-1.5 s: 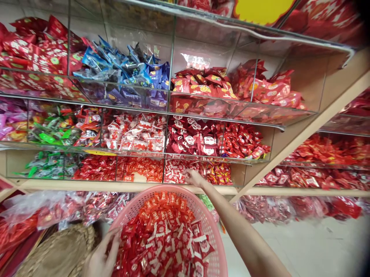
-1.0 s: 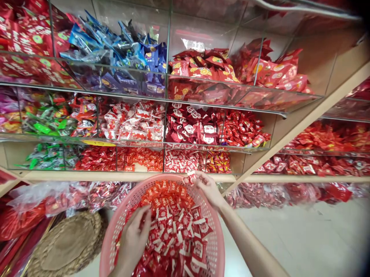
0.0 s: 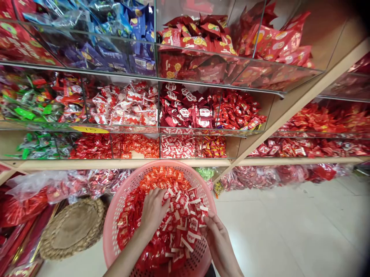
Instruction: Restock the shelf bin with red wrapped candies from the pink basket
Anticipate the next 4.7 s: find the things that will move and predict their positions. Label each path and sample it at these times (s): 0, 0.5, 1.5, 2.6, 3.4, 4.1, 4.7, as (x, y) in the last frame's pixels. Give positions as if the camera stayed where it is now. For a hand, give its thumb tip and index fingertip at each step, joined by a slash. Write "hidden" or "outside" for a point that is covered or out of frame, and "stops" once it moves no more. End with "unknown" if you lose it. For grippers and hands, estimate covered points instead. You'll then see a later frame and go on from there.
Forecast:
pink plastic basket: (160, 223) (160, 223) (160, 223) (160, 223) (151, 224) (149, 227) (147, 218)
handful of red-and-white wrapped candies: (205, 221) (185, 215) (179, 226) hidden hidden hidden hidden
handful of red-and-white wrapped candies: hidden hidden hidden hidden hidden (165, 202) (168, 183)
left hand: (167, 198)/(168, 192) (174, 218)/(183, 202) (151, 201)/(147, 205) (147, 198)/(146, 196) (117, 205)/(117, 202) stops
right hand: (205, 217)/(204, 214) (185, 220)/(187, 208) (182, 230)/(179, 223) (190, 171)/(188, 170) unknown

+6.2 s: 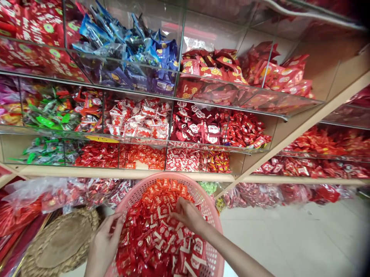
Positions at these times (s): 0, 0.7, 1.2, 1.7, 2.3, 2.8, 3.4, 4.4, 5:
pink plastic basket: (164, 235) (167, 226) (166, 230) (165, 235) (164, 236) (164, 237) (165, 235) (168, 223) (166, 232)
handful of red-and-white wrapped candies: hidden (194, 161) (196, 163) (188, 206) (188, 208) (188, 202) (176, 206) hidden hidden
handful of red-and-white wrapped candies: hidden hidden hidden hidden hidden hidden hidden (184, 156) (191, 166)
right hand: (173, 212)/(179, 210) (190, 167)/(193, 160) (192, 163)/(193, 162) (184, 209)/(185, 207) (186, 209)/(187, 209) (186, 203)/(184, 199) (178, 206)/(175, 206) (180, 158)/(178, 158) (189, 164)/(188, 168)

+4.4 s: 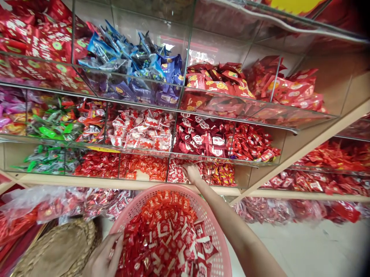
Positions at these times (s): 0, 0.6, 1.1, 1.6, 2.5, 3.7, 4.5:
pink plastic basket: (169, 245) (167, 256) (165, 261) stops
handful of red-and-white wrapped candies: (187, 167) (195, 179) (201, 208) (206, 216) (205, 222) (193, 247) (195, 227)
left hand: (122, 244)/(123, 238) (123, 243)/(124, 238) (137, 237)/(138, 229) (185, 219)/(187, 220) (183, 225)/(181, 225) (176, 224)/(178, 225) (138, 218)/(140, 215)
right hand: (183, 168)/(181, 169) (193, 177)/(191, 181) (201, 207)/(201, 212) (209, 215)/(208, 221) (207, 220)/(204, 226) (198, 256)/(198, 265) (194, 228)/(195, 231)

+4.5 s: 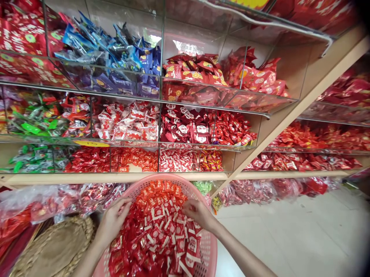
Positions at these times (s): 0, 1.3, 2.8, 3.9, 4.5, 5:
left hand: (131, 205)/(133, 202) (129, 209)/(131, 205) (154, 212)/(156, 213) (146, 215)/(147, 214) stops

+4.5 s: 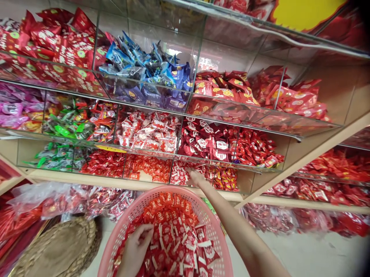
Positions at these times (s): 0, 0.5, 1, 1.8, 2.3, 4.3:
handful of red-and-white wrapped candies: (190, 174) (191, 176) (186, 210) (188, 233) (180, 237) (170, 235)
left hand: (153, 231)/(154, 229) (154, 230)/(156, 229) (153, 229)/(155, 226) (152, 232)/(154, 228) (148, 230)/(149, 227) (147, 240)/(151, 242)
right hand: (188, 183)/(185, 171) (190, 176)/(188, 170) (182, 213)/(184, 210) (187, 237)/(190, 235) (178, 240)/(176, 240) (172, 243)/(168, 239)

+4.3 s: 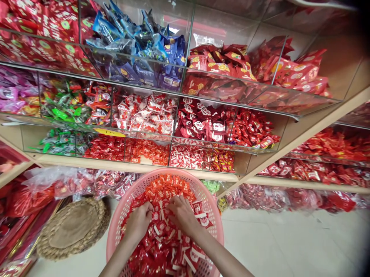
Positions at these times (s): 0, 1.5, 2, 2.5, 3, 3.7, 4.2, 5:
handful of red-and-white wrapped candies: hidden (188, 160) (165, 193) (166, 209) (168, 206) hidden hidden hidden
left hand: (149, 212)/(152, 213) (148, 206)/(148, 210) (159, 209)/(159, 191) (153, 218)/(156, 210) (153, 220)/(157, 211) (157, 219)/(160, 213) (158, 219)/(163, 215) (155, 213)/(158, 213)
right hand: (171, 214)/(168, 211) (187, 159)/(185, 163) (165, 193)/(167, 198) (168, 219)/(166, 211) (169, 215)/(169, 213) (170, 208)/(169, 204) (192, 162)/(191, 157) (194, 158)/(191, 157)

